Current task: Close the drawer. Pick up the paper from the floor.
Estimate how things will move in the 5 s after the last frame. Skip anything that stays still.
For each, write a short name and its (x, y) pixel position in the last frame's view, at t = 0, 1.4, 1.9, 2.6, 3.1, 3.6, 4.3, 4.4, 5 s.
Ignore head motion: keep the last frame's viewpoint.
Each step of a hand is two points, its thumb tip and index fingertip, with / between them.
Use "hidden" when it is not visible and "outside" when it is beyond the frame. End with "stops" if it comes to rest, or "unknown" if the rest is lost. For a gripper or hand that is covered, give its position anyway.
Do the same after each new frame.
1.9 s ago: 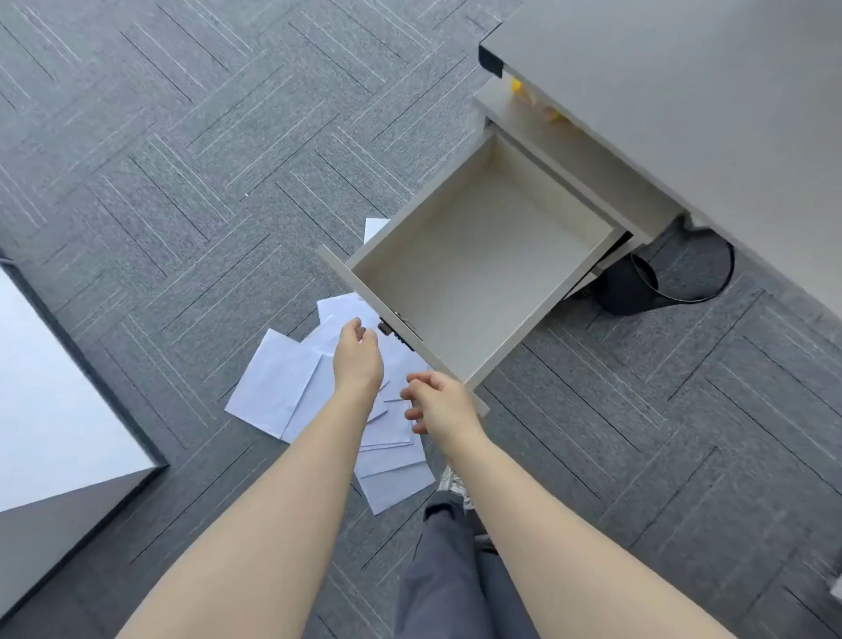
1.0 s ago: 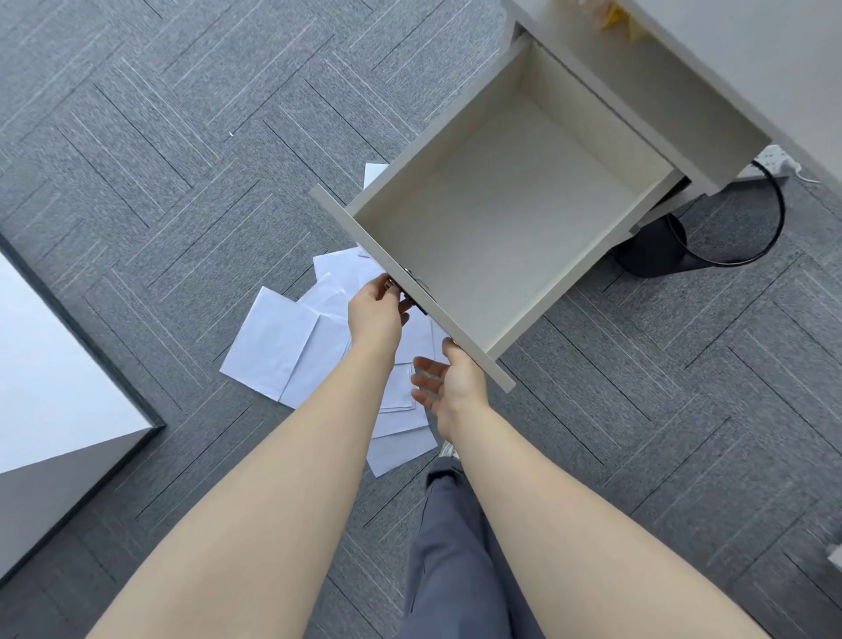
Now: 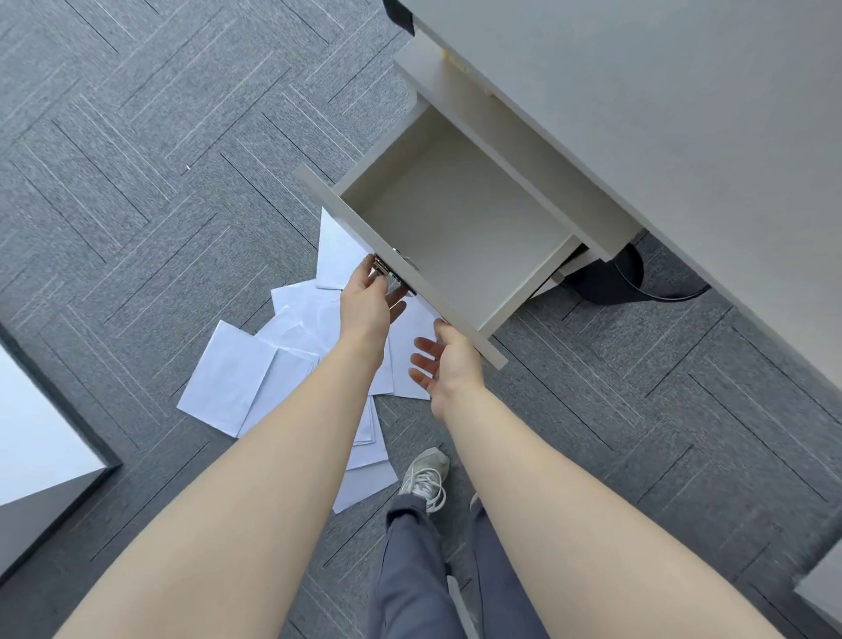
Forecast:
grey wooden drawer: (441, 231) (486, 190) (487, 189) (488, 189) (488, 187) (488, 186) (503, 177) stops
left hand: (384, 279)/(380, 254) (484, 211)/(473, 160) (485, 208)/(476, 157) (475, 176)/(456, 180) (471, 174)/(457, 179) (471, 170)/(465, 191) (351, 334)/(355, 332) (323, 365)/(333, 359) (228, 476)/(242, 467)
right hand: (434, 323)/(425, 330) (529, 244)/(521, 247) (532, 246)/(525, 244) (521, 246)/(518, 230) (523, 244)/(520, 229) (523, 245)/(520, 231) (447, 285)/(444, 268) (406, 306)/(401, 289) (259, 432)/(260, 421)

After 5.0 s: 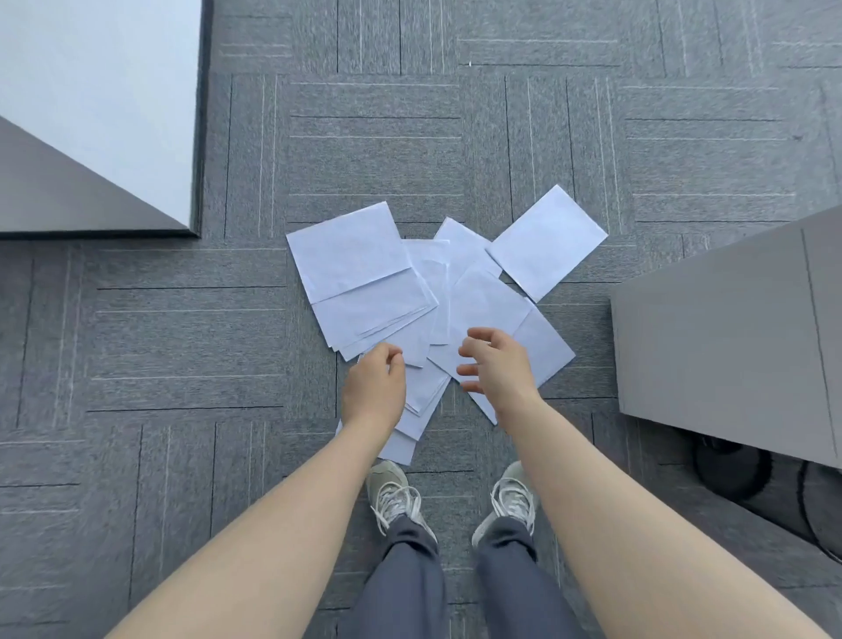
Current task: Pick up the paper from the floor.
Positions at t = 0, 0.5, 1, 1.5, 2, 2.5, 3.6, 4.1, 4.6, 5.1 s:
stack of white paper sheets: (401, 310) (401, 310) (401, 310) (389, 311) (386, 307) (390, 311) (398, 310) (399, 311) (408, 317) (411, 328)
left hand: (393, 353)/(402, 356) (365, 344)/(367, 341) (384, 330)/(375, 310) (393, 332)/(391, 302) (380, 324)/(388, 302) (427, 320)/(423, 318) (407, 295)/(406, 294) (436, 317)/(438, 317) (387, 299)/(353, 284) (393, 329)/(390, 317)
right hand: (468, 343)/(466, 333) (427, 344)/(425, 338) (440, 315)/(443, 306) (445, 309)/(452, 298) (437, 320)/(432, 316) (424, 306)/(425, 315) (438, 310)/(432, 309) (431, 300)/(432, 306) (447, 314)/(440, 314) (438, 302)/(434, 305)

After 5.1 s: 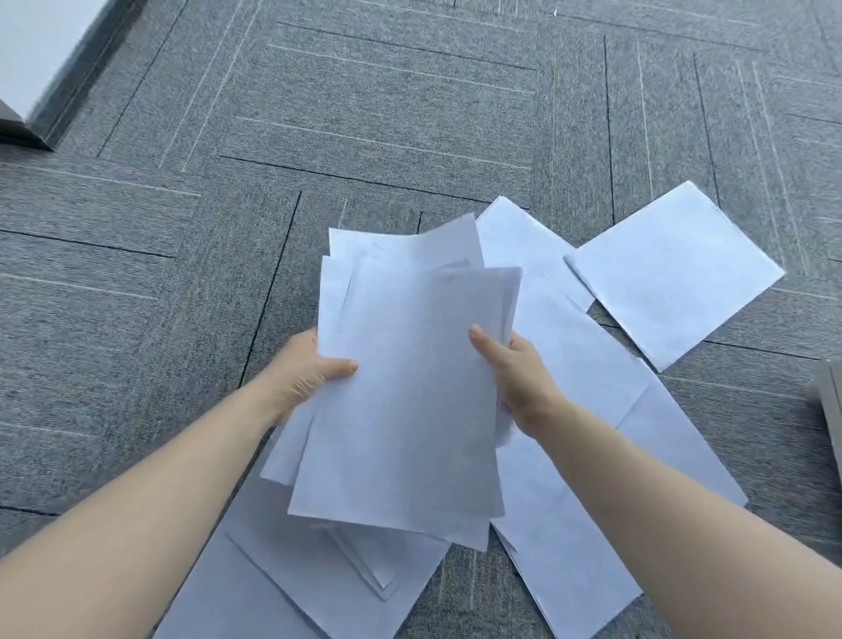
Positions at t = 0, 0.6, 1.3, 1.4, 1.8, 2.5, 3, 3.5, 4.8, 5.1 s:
stack of white paper sheets: (401, 382) (336, 393) (363, 416) (366, 415) (401, 416) (453, 419) (467, 426) (458, 423) (453, 380) (461, 386)
left hand: (360, 370)/(360, 345) (285, 377)/(284, 357) (317, 393)/(319, 374) (319, 392)/(323, 374) (354, 390)/(357, 371) (413, 386)/(418, 370) (425, 392)/(427, 366) (417, 389)/(421, 374) (411, 353)/(417, 338) (416, 357)/(416, 343)
right hand: (472, 328)/(459, 334) (563, 401)/(626, 387) (575, 394)/(642, 364) (583, 394)/(653, 361) (648, 455)/(713, 440) (679, 504)/(740, 539) (662, 482)/(723, 528) (694, 479)/(694, 471) (648, 318)/(670, 326) (628, 361)/(637, 352)

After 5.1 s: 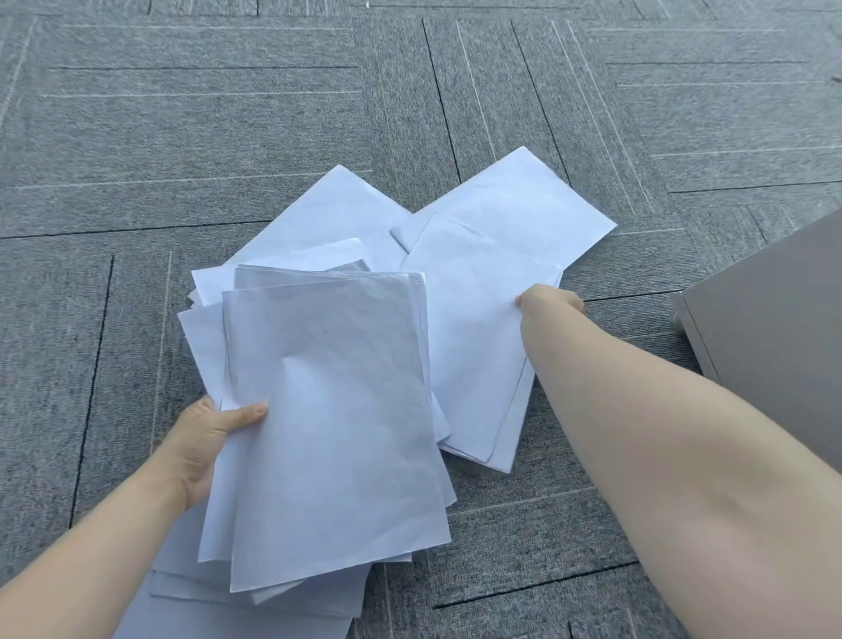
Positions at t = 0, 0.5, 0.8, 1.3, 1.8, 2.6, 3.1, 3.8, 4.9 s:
stack of white paper sheets: (335, 424) (329, 427) (310, 441) (295, 452) (336, 436) (228, 486) (187, 518) (208, 517) (185, 528)
left hand: (269, 412)/(278, 392) (263, 415)/(270, 395) (248, 423)/(247, 403) (228, 438)/(220, 413) (223, 433)/(233, 427) (154, 478)/(154, 454) (109, 512)/(110, 488) (137, 515)/(137, 489) (89, 532)/(103, 498)
right hand: (521, 338)/(530, 325) (552, 299)/(549, 297) (580, 264)/(575, 279) (589, 214)/(589, 209) (411, 347)/(399, 344) (392, 359)/(405, 328) (351, 335)/(399, 328) (346, 312)/(408, 316) (359, 457)/(387, 420)

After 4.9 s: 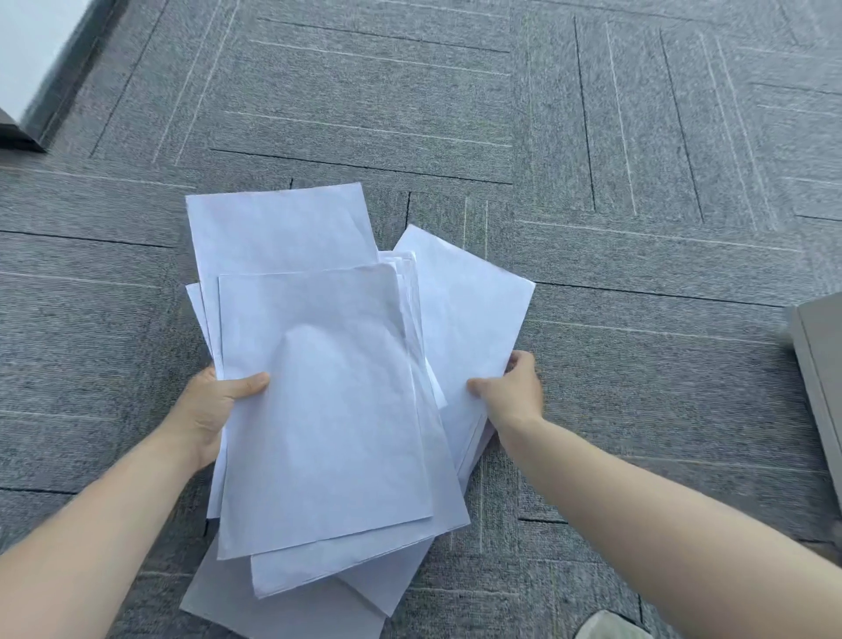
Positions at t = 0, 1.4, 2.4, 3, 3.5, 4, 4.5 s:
stack of white paper sheets: (329, 402) (312, 407) (306, 430) (292, 422) (301, 420) (322, 422) (390, 391)
left hand: (270, 380)/(272, 362) (254, 389)/(258, 369) (249, 416)/(248, 395) (237, 410)/(233, 392) (239, 405)/(235, 384) (269, 396)/(270, 377) (301, 376)/(308, 369)
right hand: (474, 381)/(500, 359) (460, 456)/(481, 446) (427, 450)/(431, 427) (454, 400)/(450, 387) (551, 294)/(551, 287) (583, 230)/(585, 218) (469, 342)/(460, 331)

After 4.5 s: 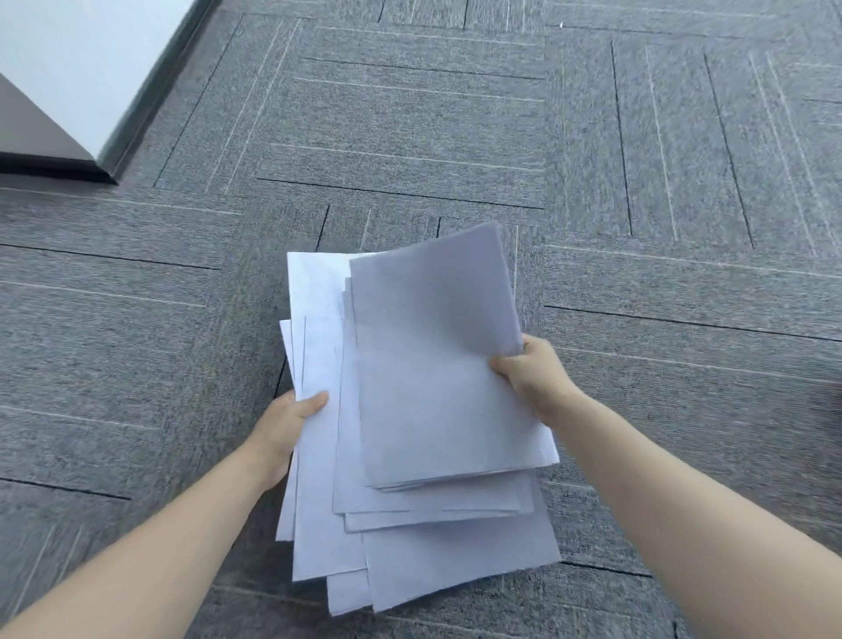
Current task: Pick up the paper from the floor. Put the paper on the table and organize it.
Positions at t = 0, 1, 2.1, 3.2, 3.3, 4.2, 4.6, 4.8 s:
stack of white paper sheets: (414, 415) (416, 375) outside hidden hidden hidden hidden hidden
left hand: (329, 396)/(336, 389) (359, 371)/(362, 352) outside/(414, 8) unknown
right hand: (496, 369)/(487, 358) (475, 365)/(471, 353) outside unknown

